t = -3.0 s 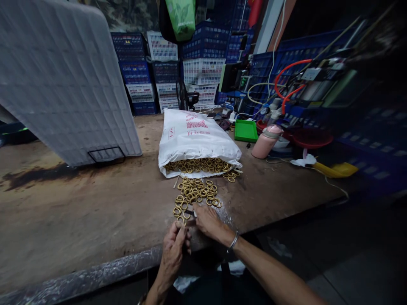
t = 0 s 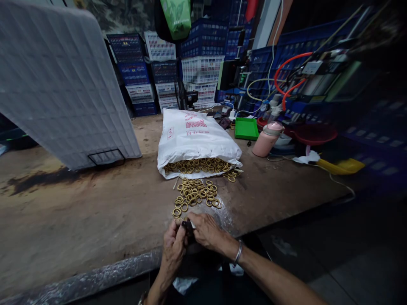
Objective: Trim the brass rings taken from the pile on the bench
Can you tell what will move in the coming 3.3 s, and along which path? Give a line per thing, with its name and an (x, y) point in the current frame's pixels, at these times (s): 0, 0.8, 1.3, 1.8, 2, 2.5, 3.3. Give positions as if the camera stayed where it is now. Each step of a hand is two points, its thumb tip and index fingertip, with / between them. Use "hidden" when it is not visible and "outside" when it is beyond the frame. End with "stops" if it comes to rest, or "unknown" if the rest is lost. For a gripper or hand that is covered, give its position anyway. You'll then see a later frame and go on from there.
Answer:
small trimming knife with white-wrapped handle: (190, 225) (178, 211) (182, 217) (185, 212) (185, 214) (185, 215) (186, 218)
left hand: (186, 223)/(186, 227) (169, 230)/(170, 227) (170, 223)/(172, 222) (178, 226)/(180, 226) (179, 226)/(180, 229) (176, 226)/(179, 231) (177, 230)/(178, 237)
right hand: (197, 228)/(190, 225) (183, 215)/(179, 209) (187, 221)/(180, 215) (179, 215)/(181, 223) (178, 217)/(183, 225) (177, 216)/(181, 225) (194, 224)/(189, 219)

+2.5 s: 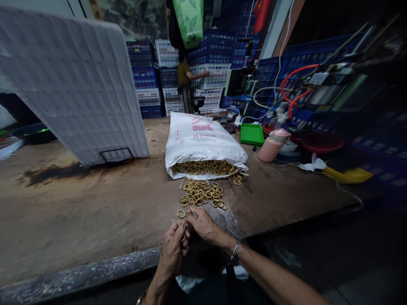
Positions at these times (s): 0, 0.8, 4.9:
right hand: (185, 214)/(189, 223) (200, 223)/(195, 218) unknown

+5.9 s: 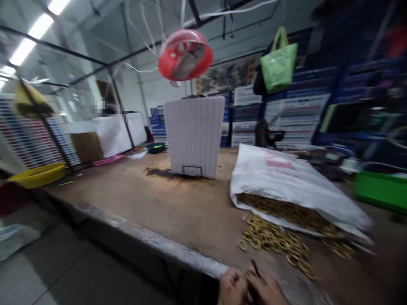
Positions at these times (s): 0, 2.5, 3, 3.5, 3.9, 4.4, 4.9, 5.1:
small trimming knife with white-wrapped handle: (256, 269) hidden hidden hidden hidden (294, 284) (281, 283) (280, 268)
brass ring: hidden hidden hidden hidden hidden (281, 271) (277, 266) (285, 284)

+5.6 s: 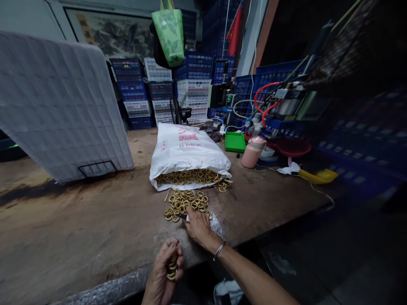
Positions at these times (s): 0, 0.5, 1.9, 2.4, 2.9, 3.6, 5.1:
small trimming knife with white-wrapped handle: (185, 218) (188, 234) (189, 224) (177, 217) (193, 221) (191, 235) (183, 243)
brass ring: hidden (180, 239) (206, 284) hidden hidden hidden hidden
brass ring: hidden hidden hidden hidden (184, 229) (181, 246) (178, 253)
left hand: (174, 245)/(176, 245) (177, 240)/(178, 240) (203, 279)/(205, 291) unknown
right hand: (187, 222)/(187, 215) (184, 236)/(184, 236) (197, 230)/(191, 226) (181, 221)/(179, 215) (189, 225)/(186, 224) (182, 242)/(183, 247) (193, 249)/(187, 244)

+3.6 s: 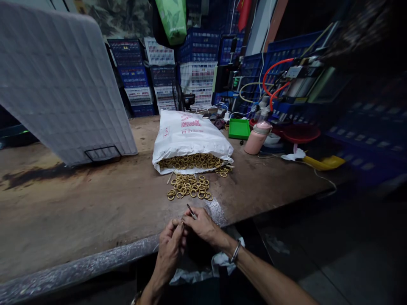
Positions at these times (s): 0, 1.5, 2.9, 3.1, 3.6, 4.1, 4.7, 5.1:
small trimming knife with white-wrapped handle: (191, 212) (184, 219) (207, 196) (207, 193) (188, 211) (189, 209) (186, 217) (188, 213)
brass ring: (182, 220) (179, 225) (184, 234) (180, 234) (172, 244) hidden hidden hidden
brass ring: hidden hidden hidden hidden (187, 204) (179, 220) (176, 222) (176, 224)
left hand: (184, 222)/(185, 229) (181, 227)/(182, 235) (182, 233)/(185, 235) (177, 230)/(181, 229) (174, 224)/(176, 225) (176, 219)/(177, 219) (176, 223)/(179, 230) (174, 222)/(176, 230)
right hand: (183, 217)/(184, 222) (194, 224)/(188, 220) (210, 200)/(206, 196) (206, 195)/(209, 191) (193, 214)/(188, 210) (180, 218)/(182, 220) (178, 219)/(182, 224) (183, 216)/(182, 222)

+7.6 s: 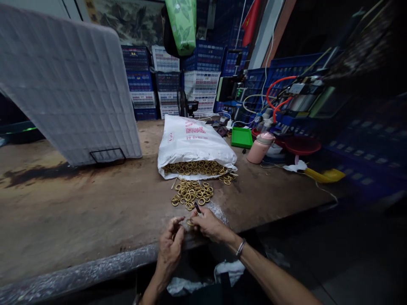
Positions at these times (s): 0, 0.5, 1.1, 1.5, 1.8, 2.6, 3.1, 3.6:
small trimming knife with white-wrapped handle: (198, 209) (196, 218) (192, 224) (191, 225) (193, 198) (180, 178) (183, 204) (188, 206)
handful of brass rings: hidden hidden hidden hidden (183, 244) (171, 234) hidden hidden
right hand: (191, 219)/(193, 219) (189, 219)/(193, 225) (195, 227)/(190, 226) (198, 229)/(191, 224) (199, 204)/(194, 199) (185, 182)/(183, 180) (179, 209)/(177, 211) (180, 209)/(182, 216)

